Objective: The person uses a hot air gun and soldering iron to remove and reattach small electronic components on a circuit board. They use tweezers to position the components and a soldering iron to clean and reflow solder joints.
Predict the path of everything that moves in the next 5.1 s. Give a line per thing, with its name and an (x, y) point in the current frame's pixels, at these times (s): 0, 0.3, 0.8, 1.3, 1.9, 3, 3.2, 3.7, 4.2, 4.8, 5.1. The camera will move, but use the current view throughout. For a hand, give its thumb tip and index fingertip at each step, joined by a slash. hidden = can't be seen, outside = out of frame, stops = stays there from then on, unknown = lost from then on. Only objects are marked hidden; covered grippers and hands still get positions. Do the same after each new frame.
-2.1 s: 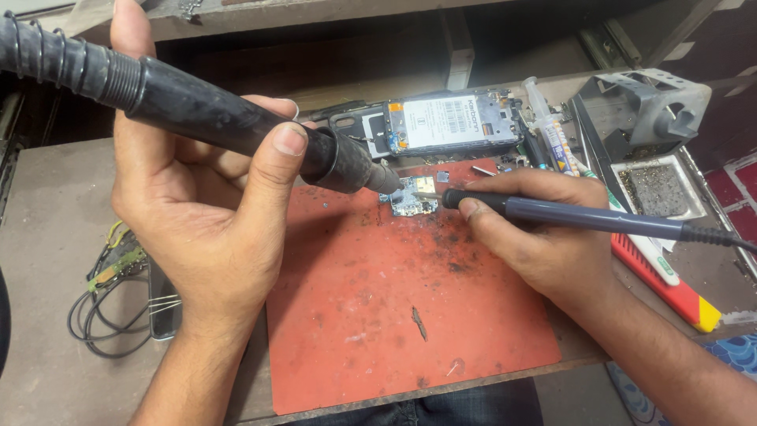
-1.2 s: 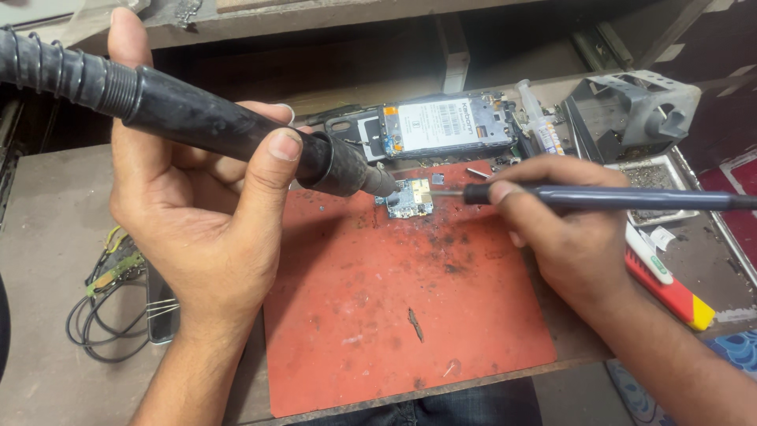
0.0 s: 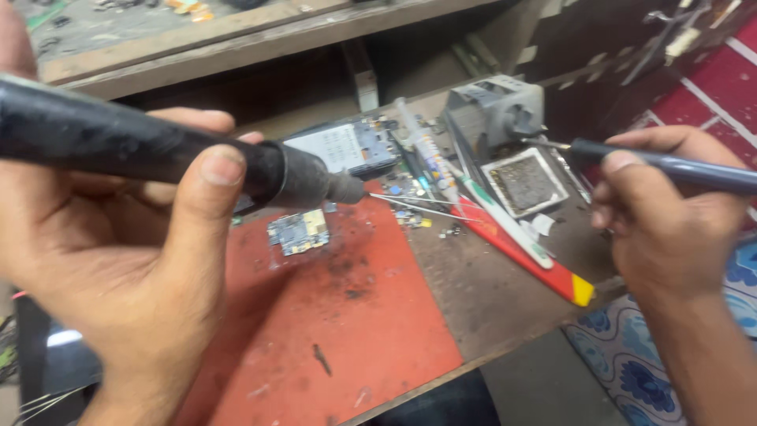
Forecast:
black hot air gun: (148, 147) (284, 84) (295, 91) (303, 95) (357, 106) (360, 118) (359, 121) (291, 96) (51, 195) (68, 208) (71, 208)
blue soldering iron: (674, 169) (653, 163) (637, 171) (640, 168) (639, 170) (638, 166) (656, 157) (724, 151) (462, 198) (435, 210) (433, 211)
left hand: (225, 152)/(82, 79) (339, 97)/outside (352, 96)/outside (369, 98)/outside (408, 120)/(317, 56) (408, 130)/(327, 85) (410, 131)/(331, 86) (341, 125)/(247, 72) (124, 197)/outside (131, 199)/(6, 153) (136, 201)/(17, 162)
right hand: (614, 163)/(616, 150) (567, 148)/(571, 139) (565, 143)/(570, 133) (565, 142)/(565, 130) (564, 144)/(561, 133) (567, 140)/(563, 129) (571, 136)/(565, 125) (667, 130)/(648, 146) (388, 213)/(383, 197) (367, 225)/(364, 213) (366, 224)/(364, 213)

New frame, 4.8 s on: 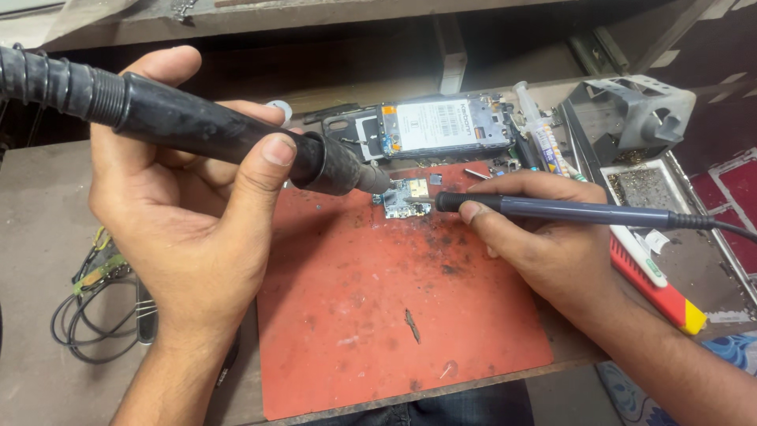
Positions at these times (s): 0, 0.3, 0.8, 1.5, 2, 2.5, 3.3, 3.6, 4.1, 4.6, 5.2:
blue soldering iron: (554, 211) (552, 211) (547, 209) (545, 210) (544, 212) (544, 213) (546, 217) (549, 217) (552, 215) (554, 215) (661, 207)
left hand: (281, 138)/(190, 72) (283, 141)/(196, 82) (286, 140)/(195, 73) (282, 139)/(193, 71) (282, 140)/(191, 70) (283, 139)/(191, 69) (279, 141)/(189, 67) (279, 141)/(190, 69) (279, 141)/(188, 65) (280, 139)/(188, 71) (298, 121)/(187, 40)
right hand: (472, 211)/(470, 198) (472, 210)/(470, 198) (469, 209)/(467, 195) (468, 209)/(466, 193) (467, 210)/(467, 194) (466, 212)/(465, 195) (467, 216)/(467, 200) (470, 215)/(468, 200) (472, 213)/(470, 198) (477, 208)/(476, 195) (596, 173)/(619, 153)

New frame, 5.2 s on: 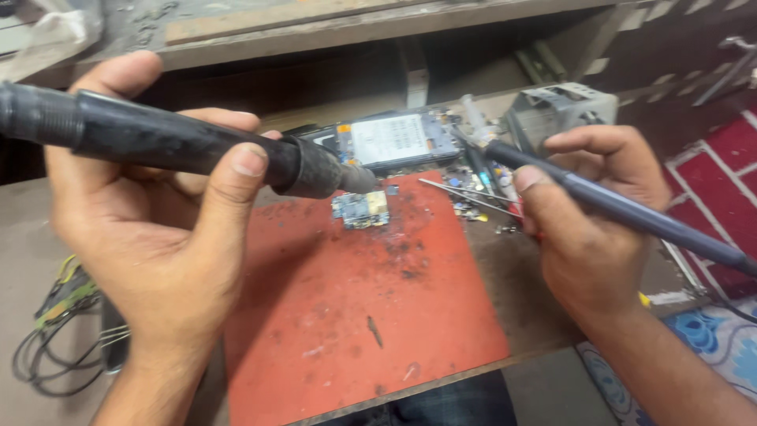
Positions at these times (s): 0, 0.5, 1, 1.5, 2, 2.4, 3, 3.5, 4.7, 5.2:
black hot air gun: (199, 147) (359, 65) (400, 71) (363, 82) (290, 101) (220, 115) (215, 121) stops
blue soldering iron: (597, 199) outside (741, 133) (709, 145) (691, 147) stops
metal tweezers: (471, 195) (471, 195) (471, 195) (471, 195) (480, 189) (491, 143) (463, 134) stops
left hand: (257, 142)/(151, 79) (406, 105)/(338, 30) (440, 99)/(383, 33) (406, 104)/(338, 48) (342, 118)/(258, 64) (282, 123)/(185, 80) (276, 131)/(175, 85) (274, 132)/(178, 86) (273, 127)/(174, 83) (276, 126)/(178, 82)
right hand: (532, 172)/(548, 153) (715, 98)/(717, 114) (658, 105)/(669, 116) (635, 137)/(670, 130) (513, 204)/(501, 172) (506, 165)/(495, 131) (446, 139)/(465, 131) (446, 140)/(459, 130) (447, 140)/(458, 125) (446, 141)/(461, 123)

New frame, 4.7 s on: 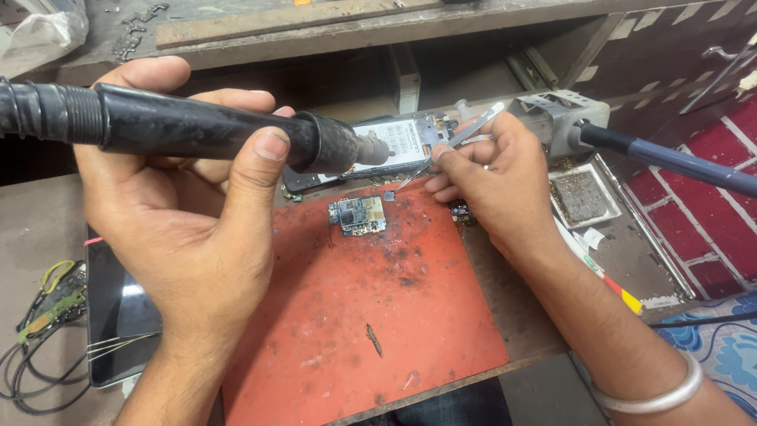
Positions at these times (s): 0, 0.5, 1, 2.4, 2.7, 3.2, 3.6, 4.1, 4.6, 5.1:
metal tweezers: (454, 142) (450, 145) (451, 144) (474, 146) (474, 177) (479, 188) (478, 184) (481, 172) (481, 170) (499, 158)
small square chip: (389, 195) (389, 195) (389, 195) (416, 197) (421, 218) (419, 224) stops
right hand: (440, 148)/(451, 134) (439, 150)/(454, 132) (440, 150)/(458, 122) (467, 156)/(490, 119) (461, 189)/(481, 144) (467, 202)/(487, 164) (466, 198)/(483, 171) (470, 182)/(491, 156) (473, 176)/(493, 154) (484, 167)/(510, 140)

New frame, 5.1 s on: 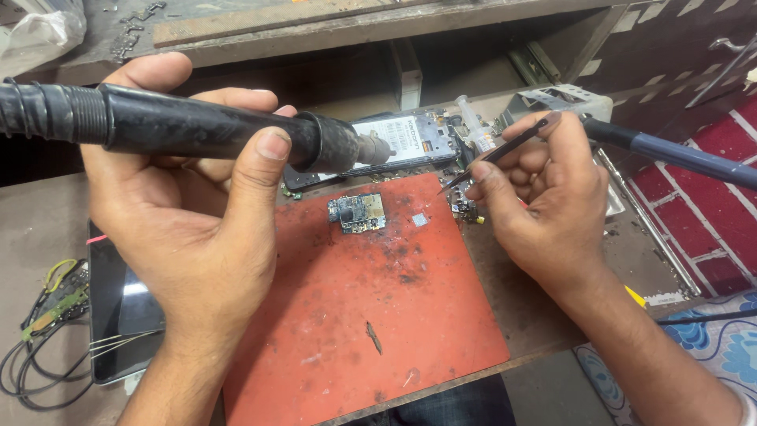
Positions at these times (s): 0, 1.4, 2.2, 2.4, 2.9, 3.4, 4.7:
black hot air gun: (219, 133) (231, 138) (219, 141) (219, 144) (195, 138) (201, 143) (204, 142)
metal tweezers: (497, 154) (478, 219) stops
flux syringe: (478, 130) (474, 130) (487, 112) (506, 103) (491, 145) (490, 160) (497, 102)
left hand: (279, 131)/(182, 85) (284, 138)/(193, 87) (270, 141)/(177, 92) (270, 141)/(176, 91) (244, 143)/(154, 95) (248, 148)/(161, 102) (255, 142)/(166, 96)
right hand: (483, 163)/(509, 135) (486, 150)/(499, 128) (487, 120)/(511, 65) (510, 104)/outside (494, 150)/(562, 58) (493, 169)/(567, 96) (504, 114)/(563, 4)

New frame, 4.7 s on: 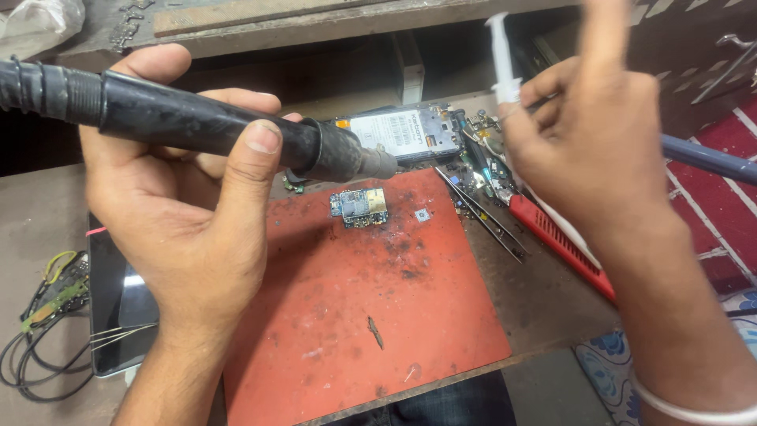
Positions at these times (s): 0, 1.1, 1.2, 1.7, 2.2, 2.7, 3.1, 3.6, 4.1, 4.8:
black hot air gun: (218, 128) (306, 109) (337, 98) (424, 90) (414, 94) (401, 102) (395, 107) (395, 112) (371, 100) (321, 133)
blue soldering iron: (686, 153) (686, 153) (686, 153) (717, 148) outside (719, 178) (702, 180) (700, 190) outside (582, 245)
flux syringe: (509, 95) (510, 133) stops
left hand: (268, 128)/(181, 81) (355, 129)/(289, 66) (386, 122)/(325, 58) (463, 106)/(410, 48) (451, 109)/(397, 51) (440, 115)/(386, 60) (436, 118)/(378, 60) (437, 119)/(380, 64) (413, 116)/(353, 57) (361, 137)/(308, 75)
right hand: (516, 107)/outside (634, 145)/(672, 135) (653, 135)/(689, 111) (711, 114)/(721, 107) outside/(754, 157) (672, 151)/(664, 153) (665, 138)/(657, 144) (655, 148)/(654, 142) outside/(742, 172) (514, 221)/(513, 203)

